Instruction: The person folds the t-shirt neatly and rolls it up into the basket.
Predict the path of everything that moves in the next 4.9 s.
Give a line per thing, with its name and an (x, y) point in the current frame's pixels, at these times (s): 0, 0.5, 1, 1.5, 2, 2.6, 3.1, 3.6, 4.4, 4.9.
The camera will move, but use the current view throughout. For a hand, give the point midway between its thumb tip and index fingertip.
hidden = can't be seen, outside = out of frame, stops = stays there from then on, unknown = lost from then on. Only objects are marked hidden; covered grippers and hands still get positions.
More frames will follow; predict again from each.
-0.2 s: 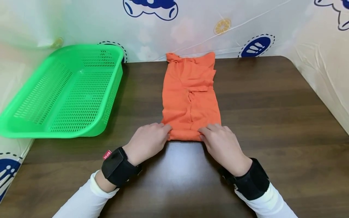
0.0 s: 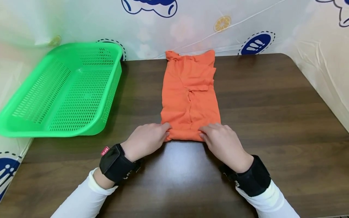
right hand: (195, 135) (195, 141) (195, 139) (190, 144) (192, 143) (192, 135) (195, 135) (192, 137) (191, 141) (193, 142)

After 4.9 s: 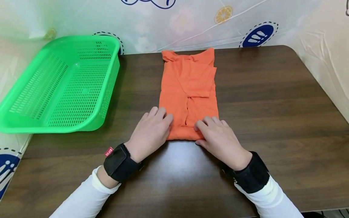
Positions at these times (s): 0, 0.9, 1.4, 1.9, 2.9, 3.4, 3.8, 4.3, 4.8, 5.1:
orange t-shirt: (189, 96) (188, 95) (186, 97) (184, 101) (184, 100) (184, 99) (184, 97) (183, 99) (183, 105) (183, 105)
left hand: (164, 126) (167, 130) (167, 129) (166, 131) (167, 136) (165, 134) (163, 131) (160, 129) (156, 132) (160, 127)
right hand: (192, 138) (194, 133) (193, 132) (195, 131) (197, 135) (195, 137) (195, 131) (194, 129) (194, 132) (194, 132)

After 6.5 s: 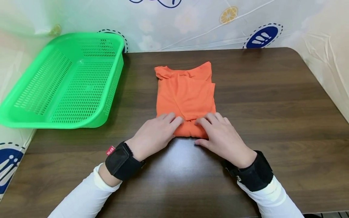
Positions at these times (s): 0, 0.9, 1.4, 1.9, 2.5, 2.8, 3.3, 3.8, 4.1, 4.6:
orange t-shirt: (185, 102) (185, 106) (184, 112) (185, 111) (184, 111) (184, 109) (184, 106) (185, 109) (185, 113) (184, 118)
left hand: (171, 128) (163, 129) (158, 132) (164, 129) (170, 136) (168, 132) (167, 127) (164, 128) (162, 130) (163, 132)
right hand: (191, 134) (192, 129) (192, 132) (193, 131) (194, 128) (195, 124) (193, 126) (195, 127) (195, 127) (201, 133)

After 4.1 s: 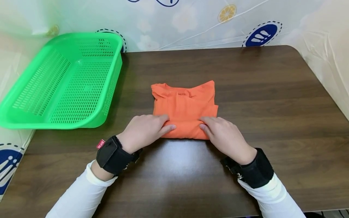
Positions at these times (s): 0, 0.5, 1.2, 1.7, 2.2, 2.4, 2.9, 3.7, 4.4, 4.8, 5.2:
orange t-shirt: (184, 112) (184, 118) (185, 117) (185, 116) (185, 115) (185, 114) (186, 113) (184, 125) (183, 124) (183, 123) (184, 120)
left hand: (161, 129) (162, 132) (171, 137) (169, 133) (167, 128) (168, 126) (166, 124) (165, 139) (166, 129) (166, 122) (164, 119)
right hand: (195, 126) (201, 132) (198, 126) (197, 126) (191, 129) (191, 130) (193, 127) (194, 128) (195, 129) (193, 133) (192, 128)

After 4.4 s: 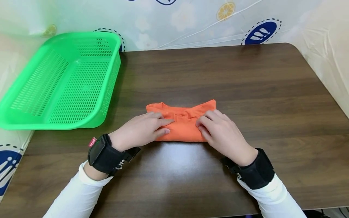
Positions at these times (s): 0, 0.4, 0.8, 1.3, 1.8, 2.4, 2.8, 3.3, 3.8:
orange t-shirt: (182, 124) (182, 122) (183, 120) (183, 119) (182, 130) (181, 133) (181, 132) (183, 134) hidden
left hand: (165, 128) (165, 122) (163, 119) (165, 124) (164, 130) (163, 134) (165, 127) (162, 136) unknown
right hand: (194, 128) (192, 132) (191, 127) (192, 124) (191, 124) (194, 124) (193, 129) (196, 140) unknown

